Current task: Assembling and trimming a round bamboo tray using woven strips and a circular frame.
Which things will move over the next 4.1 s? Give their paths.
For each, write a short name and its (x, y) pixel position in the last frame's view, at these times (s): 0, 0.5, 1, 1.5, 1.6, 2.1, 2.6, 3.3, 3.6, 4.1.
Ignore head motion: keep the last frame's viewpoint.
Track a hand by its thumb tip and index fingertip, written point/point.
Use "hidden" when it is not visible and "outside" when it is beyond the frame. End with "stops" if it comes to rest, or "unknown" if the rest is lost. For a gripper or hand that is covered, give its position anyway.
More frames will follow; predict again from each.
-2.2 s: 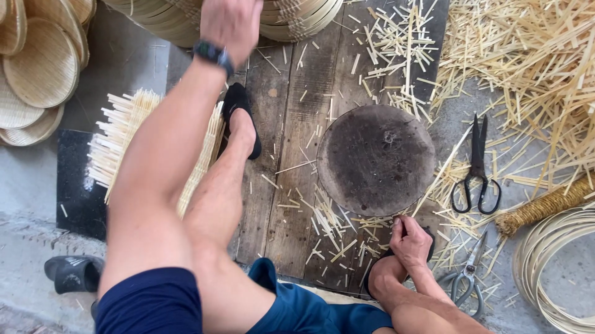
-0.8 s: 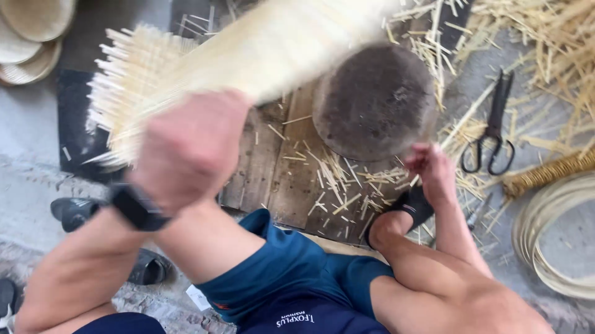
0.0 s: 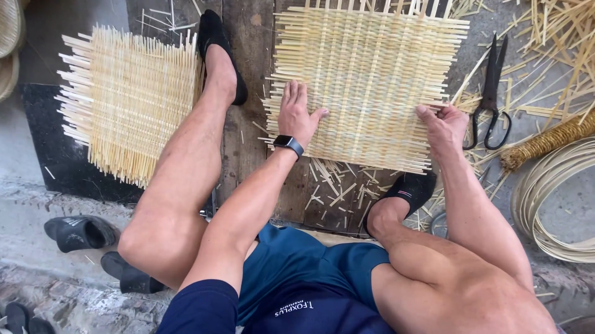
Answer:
thin bamboo hoop: hidden hidden outside outside (501, 113) (443, 182) (435, 217) (380, 152) (395, 148) (382, 78)
left hand: (327, 111)/(300, 81) (350, 147)/(365, 100) (344, 155)/(370, 108) (392, 71)/(373, 53) (385, 13)/(389, 36) (360, 106)/(381, 120) (358, 97)/(357, 139) (313, 75)/(322, 97) (327, 95)/(333, 114) (273, 53)/(283, 71)
right hand: (418, 108)/(422, 102) (420, 106)/(425, 102) outside outside/(592, 196) (565, 206)/(551, 191) (424, 106)/(494, 98) (382, 114)/(415, 136) (483, 78)/(464, 103) (487, 66)/(482, 98) (507, 79)/(514, 52)

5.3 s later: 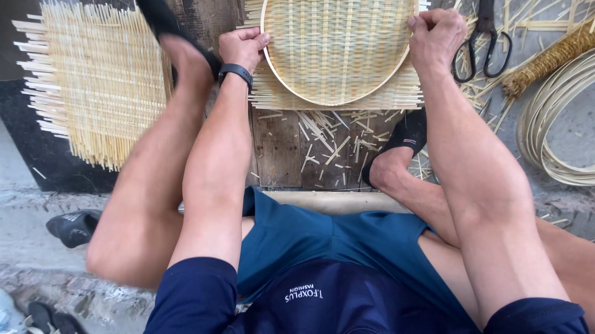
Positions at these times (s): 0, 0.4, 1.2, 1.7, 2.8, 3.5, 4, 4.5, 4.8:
woven bamboo mat: (337, 39) (337, 39) (337, 39) (340, 34) (330, 40) (336, 35) (359, 17) (348, 36) (353, 35)
thin bamboo hoop: (337, 32) (339, 32) (337, 40) (340, 42) (330, 43) (335, 34) (356, 32) (346, 39) (351, 38)
round wooden mold: hidden hidden hidden hidden hidden hidden (353, 29) (346, 39) (351, 38)
large black scissors: (484, 28) (484, 28) (484, 28) (484, 28) (484, 28) (484, 28) (484, 28) (462, 33) (468, 48)
left hand: (266, 36)/(261, 30) (266, 42)/(263, 38) (268, 45)/(260, 31) outside outside (260, 24)/(260, 25) outside/(278, 2) (356, 94)/outside (347, 97)/(375, 3)
right hand: (413, 18)/(421, 17) (412, 23)/(419, 21) (394, 34)/(408, 18) (310, 110)/(305, 70) outside (412, 64)/(420, 56) outside (451, 69)/(474, 54) (451, 89)/(463, 79)

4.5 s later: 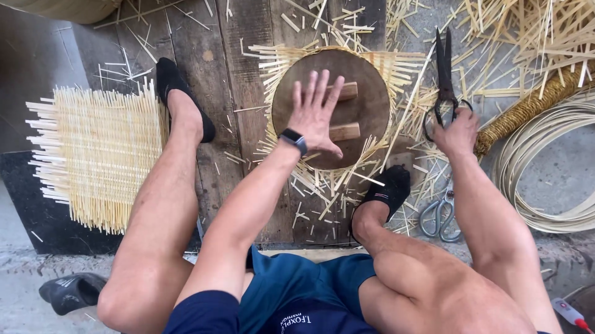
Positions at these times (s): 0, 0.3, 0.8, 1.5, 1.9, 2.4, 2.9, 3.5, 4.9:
large black scissors: (445, 93) (454, 105) (434, 107) (397, 85) (409, 87) (410, 91) (410, 91) (397, 85) (406, 86)
left hand: (344, 154)/(336, 73) (335, 158)/(351, 86) (361, 138)/(311, 87) (363, 133)/(332, 81) (354, 145)/(344, 86) (341, 153)/(358, 99) (331, 144)/(355, 109) (328, 150)/(353, 130) (360, 135)/(322, 94)
right hand: (438, 125)/(459, 112) (440, 143)/(452, 132) (426, 119)/(450, 129) (407, 99)/(431, 90) (419, 103)/(445, 95) (420, 108)/(442, 99) (423, 107)/(444, 97) (408, 101)/(432, 86) (423, 100)/(438, 103)

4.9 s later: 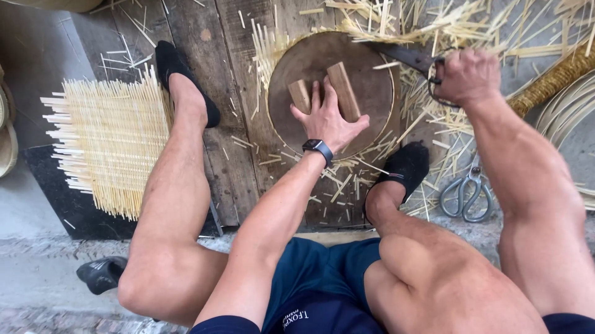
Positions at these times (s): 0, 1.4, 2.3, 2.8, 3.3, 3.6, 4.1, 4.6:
thin bamboo hoop: (330, 96) (332, 95) (348, 93) (348, 93) (348, 93) (348, 93) (355, 98) (352, 102)
round wooden mold: (330, 96) (332, 95) (347, 94) (347, 94) (347, 94) (347, 94) (354, 98) (352, 102)
large black scissors: (420, 61) (562, 40) (449, 117) (444, 111) (434, 122) (439, 108) (440, 96) (439, 82)
left hand: (366, 122)/(323, 79) (345, 137)/(348, 86) (455, 54)/(456, 34) (444, 111)/(432, 86) outside (360, 85)/(291, 37) (355, 135)/(336, 64) (343, 146)/(349, 71)
right hand: (439, 76)/(456, 80) (564, 12)/(541, 28) (427, 142)/(428, 129) (424, 150)/(415, 148) (424, 142)/(428, 138) (433, 133)/(464, 120) (445, 112)/(469, 111) (452, 94)/(474, 97)

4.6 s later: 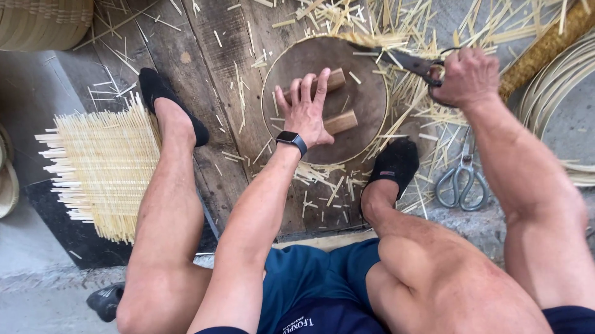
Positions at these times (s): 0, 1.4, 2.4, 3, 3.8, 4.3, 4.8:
woven bamboo mat: hidden hidden hidden hidden hidden (313, 63) (300, 76)
thin bamboo hoop: (324, 100) (323, 96) (322, 110) (324, 107) (327, 89) (292, 116) (282, 115)
round wooden mold: (324, 100) (322, 99) (323, 110) (327, 106) (329, 87) (319, 96) (367, 129)
large black scissors: (420, 67) (477, 45) stops
left hand: (331, 143)/(324, 69) (348, 43)/(343, 25) (272, 87)/(270, 85) (283, 142)/(283, 142) (305, 144)/(306, 145) (298, 136)/(263, 102) (260, 76)/(263, 52)
right hand: (437, 77)/(459, 77) (417, 86)/(423, 75) (376, 133)/(382, 133) (384, 124)/(388, 123) (389, 106)/(395, 103) (304, 117)/(326, 83) (392, 145)/(390, 120)

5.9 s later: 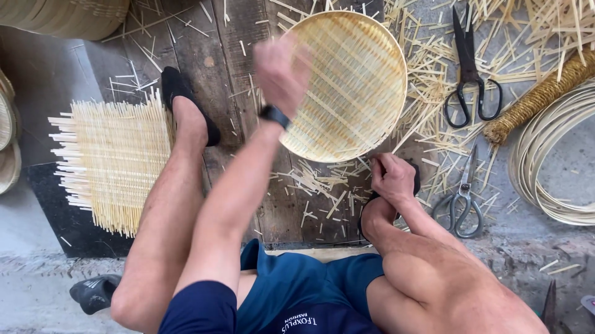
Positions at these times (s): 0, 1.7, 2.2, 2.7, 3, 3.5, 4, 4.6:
woven bamboo mat: (339, 86) (357, 75) hidden hidden hidden hidden hidden hidden
thin bamboo hoop: (339, 86) (357, 75) hidden hidden hidden hidden hidden hidden
woven bamboo mat: (116, 162) (116, 162) (116, 162) (116, 162) (116, 162) (116, 162) (126, 179) (179, 147)
left hand: (308, 48)/(295, 35) (313, 149)/(326, 135) unknown
right hand: (373, 160)/(376, 159) (415, 140)/(407, 142) (391, 154)/(392, 155) (392, 157)/(395, 157) (392, 156)/(395, 155) (401, 144)/(393, 145) (351, 176)/(350, 180) (394, 140)/(376, 145)

